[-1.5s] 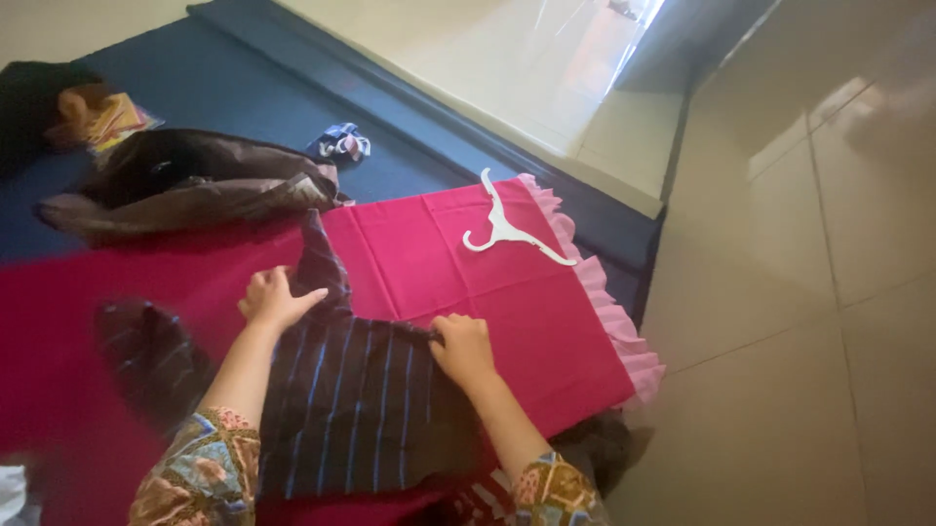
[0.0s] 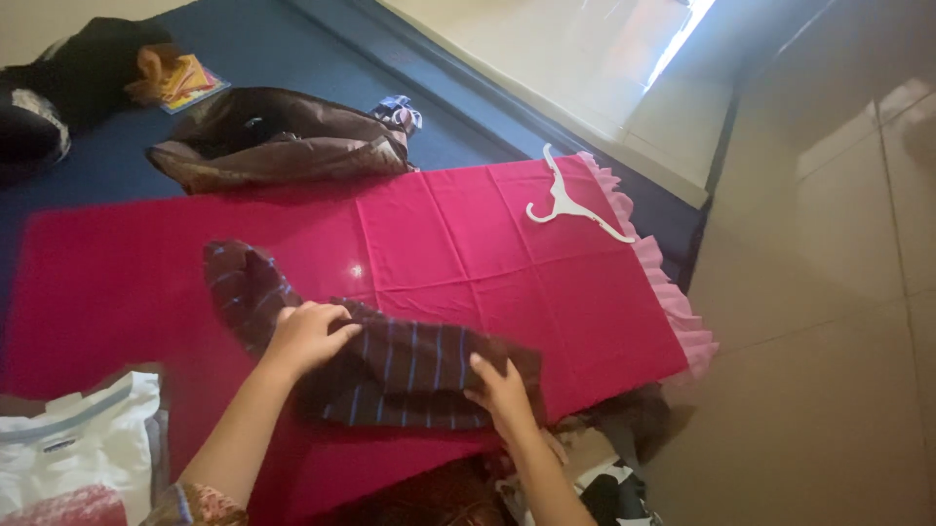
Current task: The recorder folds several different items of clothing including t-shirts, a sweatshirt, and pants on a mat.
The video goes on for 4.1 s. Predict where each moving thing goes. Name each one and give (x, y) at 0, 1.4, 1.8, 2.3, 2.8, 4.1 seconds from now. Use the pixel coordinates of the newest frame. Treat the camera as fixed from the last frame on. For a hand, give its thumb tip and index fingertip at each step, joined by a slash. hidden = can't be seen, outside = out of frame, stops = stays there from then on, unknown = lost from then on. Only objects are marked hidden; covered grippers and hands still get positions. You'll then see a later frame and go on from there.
dark hoodie with blue stripes: (392, 365) (362, 363) (408, 387) (424, 385) (463, 378) (493, 387)
left hand: (357, 329)/(348, 322) (157, 316)/(167, 301) (358, 355)/(334, 343) (352, 349)/(313, 334) (451, 361)/(438, 326) (476, 353)/(445, 343)
right hand: (479, 353)/(476, 345) (349, 363)/(362, 325) (444, 319)/(418, 306) (457, 384)/(454, 340) (478, 373)/(463, 356) (509, 380)/(524, 353)

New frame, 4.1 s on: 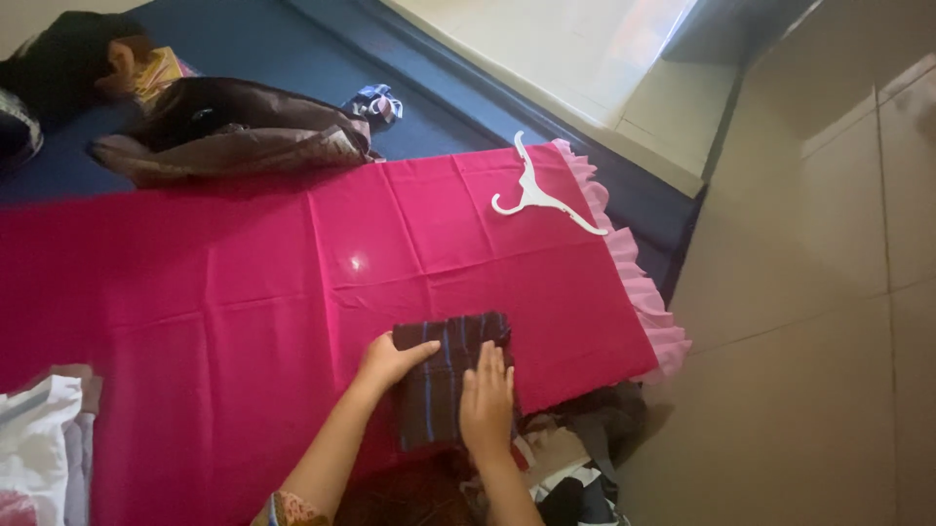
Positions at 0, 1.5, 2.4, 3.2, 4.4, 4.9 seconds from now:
dark hoodie with blue stripes: (446, 380) outside (1, 498) stops
black long-sleeved shirt: (563, 503) (563, 503) (563, 503) (537, 484) (289, 473) (324, 328)
left hand: (436, 344)/(407, 334) outside (402, 393)/(398, 346) (540, 502)/(530, 447) (132, 394)/(110, 351) (67, 196)/(37, 156)
right hand: (468, 371)/(486, 343) (53, 417)/(76, 342) (410, 394)/(411, 361) (538, 485)/(564, 469) outside/(389, 481) (604, 217)/(591, 187)

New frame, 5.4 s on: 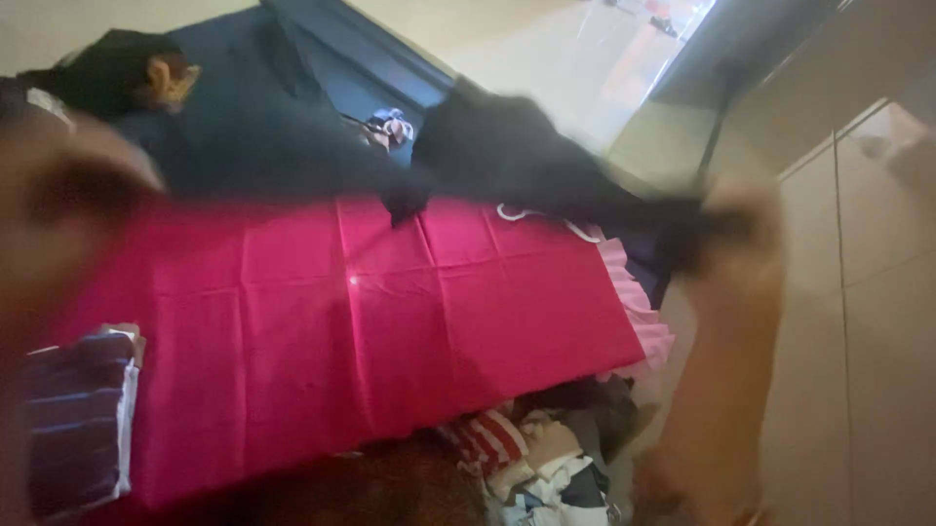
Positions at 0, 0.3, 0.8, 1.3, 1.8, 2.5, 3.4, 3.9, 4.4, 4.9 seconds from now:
black long-sleeved shirt: (366, 168) (381, 342) (374, 325) (374, 313) (371, 325) (376, 338) (366, 326) (369, 329) (365, 330) (372, 354)
left hand: (152, 262)/(178, 242) (254, 444)/(284, 425) (260, 365)/(250, 349) (263, 370)/(244, 347) (367, 397)/(361, 359) (305, 406)/(289, 371) (399, 311)/(380, 315) (332, 339)/(312, 343) (385, 385)/(377, 353) (309, 306)/(307, 282)
right hand: (697, 221)/(695, 219) (534, 447)/(514, 431) (472, 291)/(487, 263) (484, 338)/(490, 332) (430, 364)/(439, 332) (446, 273)/(469, 273) (448, 342)/(451, 314) (458, 365)/(451, 352) (407, 389)/(418, 347) (405, 219)/(431, 207)

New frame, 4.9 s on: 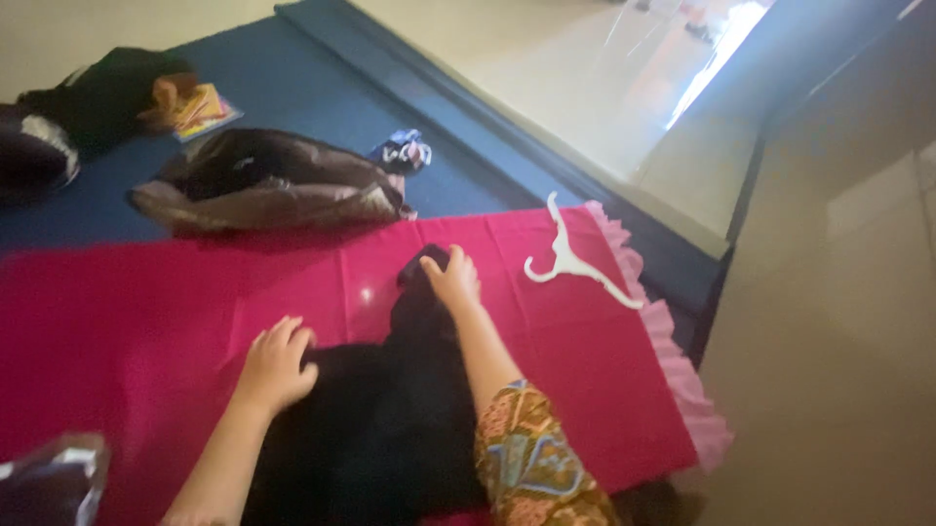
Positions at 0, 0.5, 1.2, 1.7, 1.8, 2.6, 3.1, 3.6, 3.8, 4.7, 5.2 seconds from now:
black long-sleeved shirt: (380, 424) (384, 449) (372, 459) (382, 443) (387, 444) (377, 444) (377, 444) (363, 450) (366, 453) (447, 424) (459, 423)
left hand: (311, 367)/(310, 339) (274, 423)/(270, 406) (251, 416)/(244, 394) (275, 395)/(258, 382) (311, 399)/(295, 375) (352, 416)/(339, 381) (300, 424)/(255, 397) (299, 424)/(250, 438) (283, 419)/(250, 411) (428, 402)/(415, 369) (464, 426)/(450, 384)
right hand: (425, 263)/(455, 248) (515, 366)/(514, 342) (435, 376)/(425, 349) (503, 375)/(488, 357) (507, 373)/(491, 346) (422, 407)/(423, 374) (430, 421)/(457, 384) (375, 441)/(397, 398) (376, 440)/(398, 396) (469, 382)/(476, 363) (490, 391)/(494, 379)

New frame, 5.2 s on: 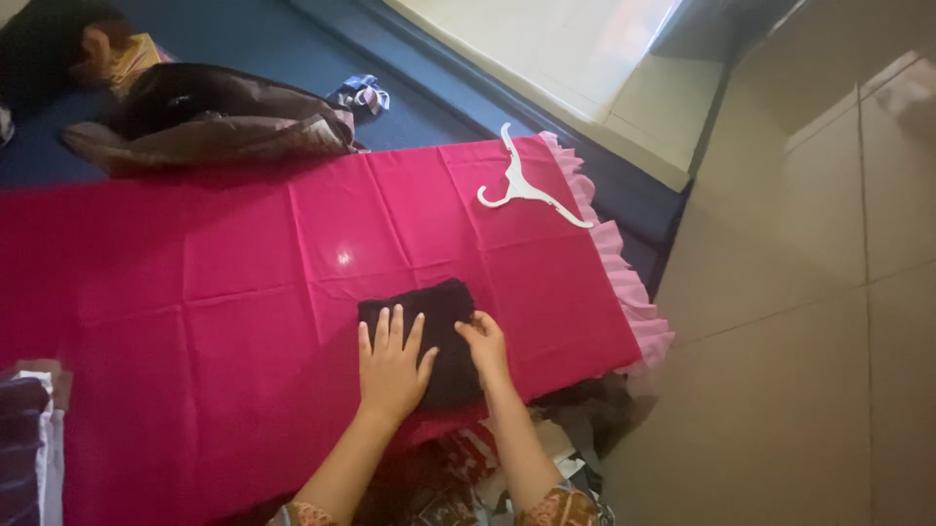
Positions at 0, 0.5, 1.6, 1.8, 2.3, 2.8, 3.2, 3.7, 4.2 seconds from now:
black long-sleeved shirt: (427, 343) (420, 346) (211, 467) outside outside outside stops
red and white striped shirt: (468, 450) (468, 450) (468, 450) (468, 450) (468, 450) (468, 450) (468, 450) (468, 450) (497, 446)
left hand: (433, 347)/(417, 311) (405, 343)/(355, 327) (126, 464)/(126, 431) outside outside outside (88, 412)/(48, 391) (471, 409)/(473, 363) (478, 415)/(481, 374)
right hand: (459, 321)/(464, 312) (422, 345)/(431, 315) (273, 389)/(233, 403) (89, 414)/(81, 407) (65, 413)/(79, 383) (190, 411)/(211, 382) (544, 417)/(550, 406) (487, 481)/(514, 435) (515, 429)/(523, 414)

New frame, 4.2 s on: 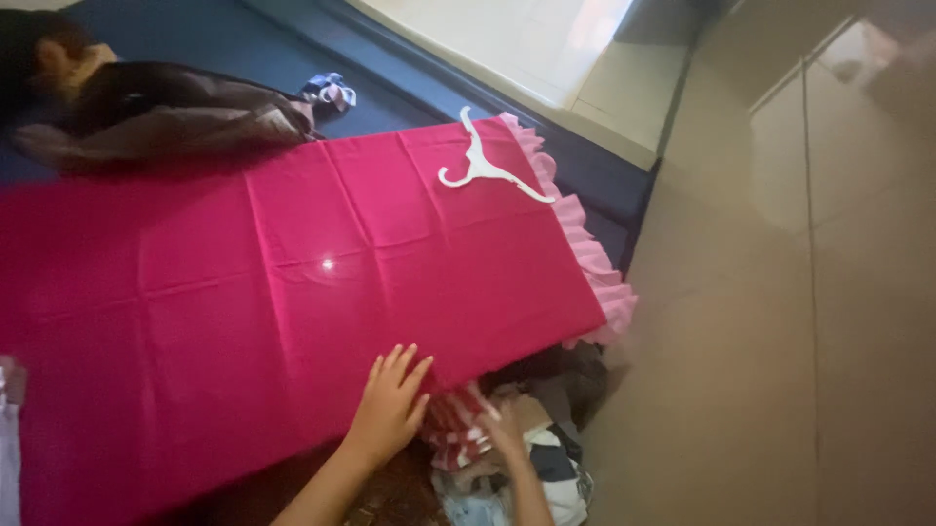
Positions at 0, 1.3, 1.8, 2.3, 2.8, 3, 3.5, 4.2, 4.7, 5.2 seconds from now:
red and white striped shirt: (458, 427) (392, 339) (178, 340) (229, 346) (142, 221) (85, 91) (278, 348) (288, 327) (289, 339) (282, 341)
left hand: (429, 395)/(430, 355) (312, 261)/(332, 267) (61, 246)/(99, 235) (21, 395)/outside outside outside (186, 447)/(187, 441) (165, 424)/(143, 381) (167, 417)/(131, 381) (259, 418)/(244, 374)
right hand: (482, 412)/(491, 397) (518, 290)/(517, 270) (331, 341)/(319, 322) (442, 210)/(427, 180) (411, 56)/(412, 37) (479, 37)/(484, 11) (446, 412)/(441, 404) (420, 341)/(434, 329) (443, 338)/(447, 333) (373, 351)/(383, 310)

